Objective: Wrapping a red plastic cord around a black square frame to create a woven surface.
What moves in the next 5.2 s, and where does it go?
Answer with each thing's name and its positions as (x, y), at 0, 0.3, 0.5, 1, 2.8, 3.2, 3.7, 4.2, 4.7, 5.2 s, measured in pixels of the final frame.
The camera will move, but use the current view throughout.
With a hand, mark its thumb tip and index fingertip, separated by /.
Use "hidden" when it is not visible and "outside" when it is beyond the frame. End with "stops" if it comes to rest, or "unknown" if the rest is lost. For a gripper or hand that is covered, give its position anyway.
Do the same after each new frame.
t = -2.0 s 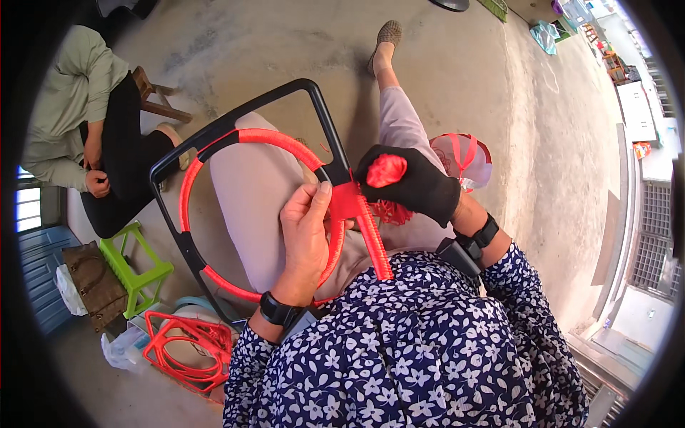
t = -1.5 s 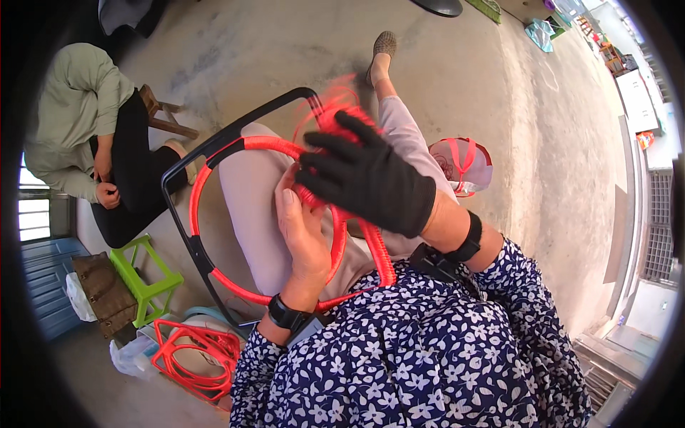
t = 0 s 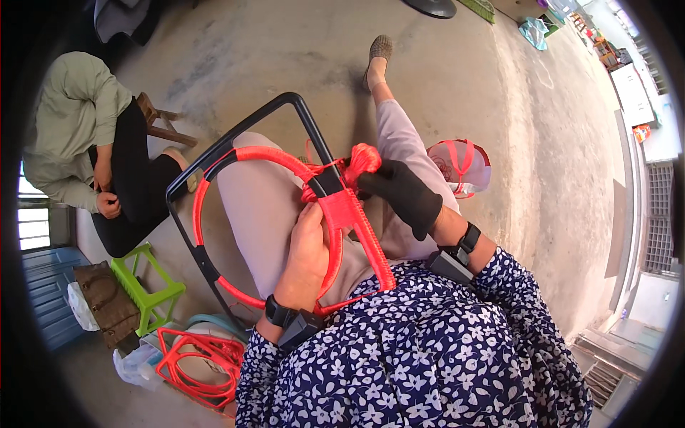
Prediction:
bundle of red plastic cord: (351, 169) (439, 160) (511, 180) (381, 183) (374, 223) (302, 202) (448, 155) (401, 185) (394, 166) (405, 172)
left hand: (318, 194)/(336, 186) (308, 188)/(329, 178) (327, 193)/(332, 177) (330, 196)/(337, 183) (320, 197)/(326, 187) (297, 206)/(279, 188) (308, 191)/(296, 177) (316, 192)/(307, 186) (315, 191)/(302, 180) (316, 188)/(315, 182)
right hand: (356, 186)/(350, 180) (443, 147)/(442, 133) (519, 166)/(508, 152) (357, 184)/(355, 175) (349, 231)/(335, 194) (341, 179)/(353, 121) (452, 154)/(451, 139) (385, 173)/(376, 164) (374, 161)/(369, 156) (389, 176)/(382, 162)

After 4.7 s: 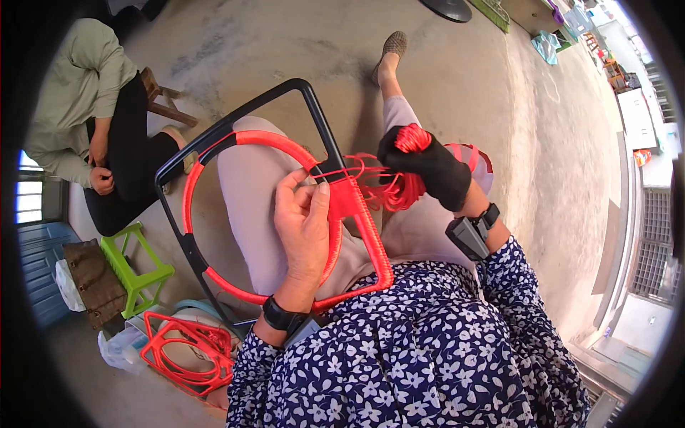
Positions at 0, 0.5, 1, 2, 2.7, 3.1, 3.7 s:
bundle of red plastic cord: (406, 166) (414, 172) (392, 191) (386, 173) (400, 175) (405, 178) (396, 190)
left hand: (322, 184)/(309, 171) (324, 181)/(322, 174) (324, 185)/(325, 176) (330, 186)/(332, 176) (323, 183)/(328, 183) (352, 187)/(360, 179) (330, 186)/(344, 188)
right hand: (386, 159)/(381, 152) (397, 174)/(392, 159) (369, 193)/(362, 185) (359, 177)/(360, 166) (375, 179)/(376, 169) (414, 137)/(395, 149) (368, 175)/(374, 184)

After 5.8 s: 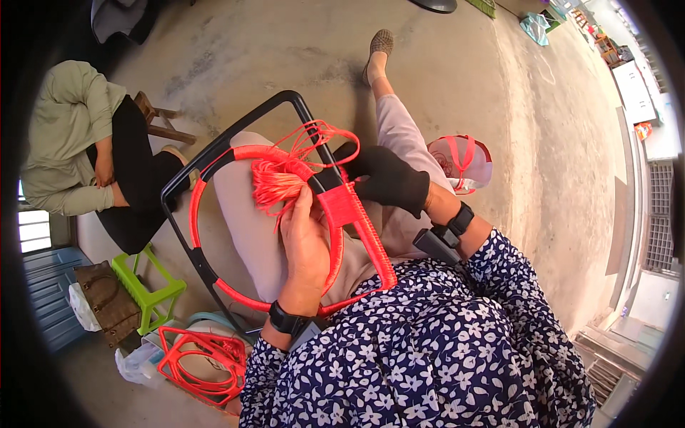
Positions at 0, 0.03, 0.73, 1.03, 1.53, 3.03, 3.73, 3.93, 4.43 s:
bundle of red plastic cord: (281, 178) (285, 176) (450, 133) (545, 168) (443, 173) (374, 181) (379, 187) (404, 174) (375, 226)
left hand: (310, 194)/(314, 179) (308, 192)/(313, 178) (304, 190)/(324, 180) (316, 196)/(321, 181) (321, 195)/(327, 184) (324, 193)/(330, 182) (346, 192)/(350, 189) (335, 184)/(345, 187) (316, 196)/(324, 183)
right hand: (344, 193)/(331, 173) (347, 191)/(334, 171) (462, 124)/(454, 119) (560, 154)/(549, 152) (436, 159)/(428, 159) (358, 189)/(357, 171) (353, 193)/(351, 185) (382, 169)/(375, 169) (354, 226)/(337, 196)

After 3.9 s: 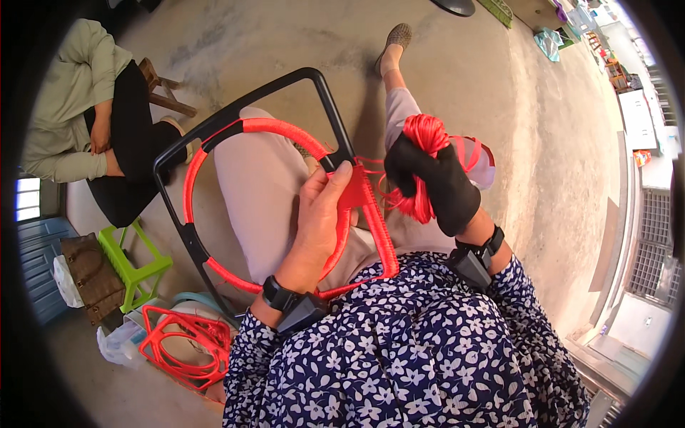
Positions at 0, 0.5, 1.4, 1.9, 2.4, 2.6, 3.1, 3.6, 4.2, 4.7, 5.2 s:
bundle of red plastic cord: (421, 163) (380, 213) (476, 146) (458, 168) (422, 170) (513, 188) (432, 193) (455, 155) (390, 180) (404, 167) (413, 172)
left hand: (348, 166)/(357, 170) (324, 177)/(333, 165) (317, 170)/(316, 160) (325, 170)/(332, 162) (310, 170)/(323, 166) (309, 169)/(321, 164) (325, 168)/(333, 162) (330, 173)/(336, 163) (321, 170)/(325, 163) (328, 167)/(339, 164) (328, 171)/(339, 168)
right hand: (401, 155)/(391, 155) (359, 212)/(344, 179) (480, 133)/(485, 122) (454, 149)/(446, 145) (418, 175)/(409, 160) (509, 185)/(509, 182) (423, 187)/(416, 180) (468, 114)/(451, 118) (373, 170)/(362, 169) (414, 116)/(405, 129) (410, 133)/(409, 147)

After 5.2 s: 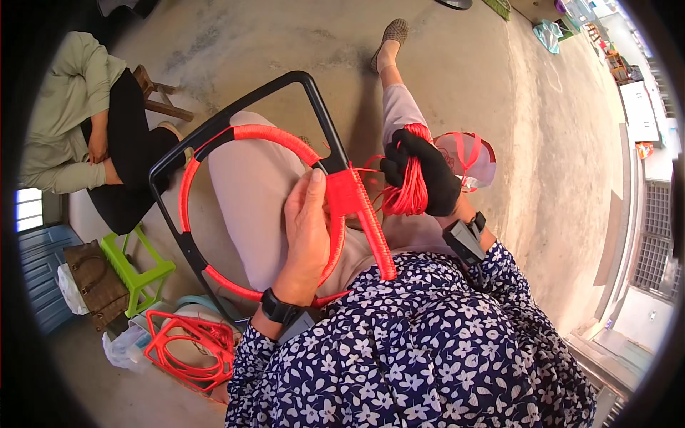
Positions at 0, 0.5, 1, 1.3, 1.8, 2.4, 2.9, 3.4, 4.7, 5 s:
bundle of red plastic cord: (411, 174) (325, 162) (278, 168) (282, 172) (547, 167) (386, 175) (385, 167) (403, 160) (370, 203) (302, 183)
left hand: (323, 176)/(335, 172) (290, 174)/(309, 154) (299, 181)/(302, 167) (312, 178)/(316, 169) (320, 172)/(324, 160) unknown
right hand: (407, 134)/(406, 148) (348, 156)/(328, 132) (363, 150)/(354, 146) (344, 176)/(332, 157) (557, 155)/(550, 150) (372, 166)/(368, 163) (361, 164)/(356, 159) (380, 167)/(377, 153) (350, 202)/(334, 170) (356, 150)/(353, 115)

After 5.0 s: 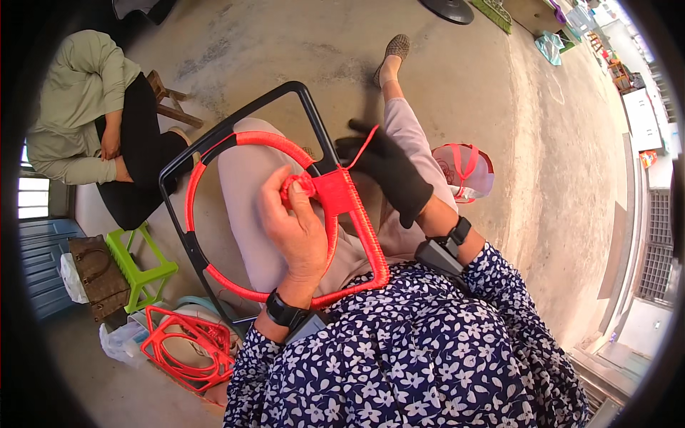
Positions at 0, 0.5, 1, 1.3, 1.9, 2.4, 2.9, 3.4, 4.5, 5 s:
bundle of red plastic cord: (300, 188) (390, 154) (514, 177) (383, 205) (457, 173) (390, 189) (398, 174) (431, 170) (278, 174) (290, 172)
left hand: (296, 183)/(288, 170) (307, 181)/(298, 168) (313, 174)/(316, 172) (303, 175)/(313, 177) (312, 188)/(317, 174) (302, 180)/(310, 176) (341, 182)/(349, 172) (319, 183)/(326, 186) (299, 178)/(307, 168) (311, 179)/(316, 170)
right hand: (352, 158)/(350, 126) (398, 156)/(398, 127) (518, 152)/(505, 142) (364, 185)/(351, 181) (438, 157)/(439, 156) (371, 178)/(367, 181) (404, 126)/(403, 140) (415, 136)/(412, 141) (343, 159)/(337, 148) (345, 176)/(334, 159)

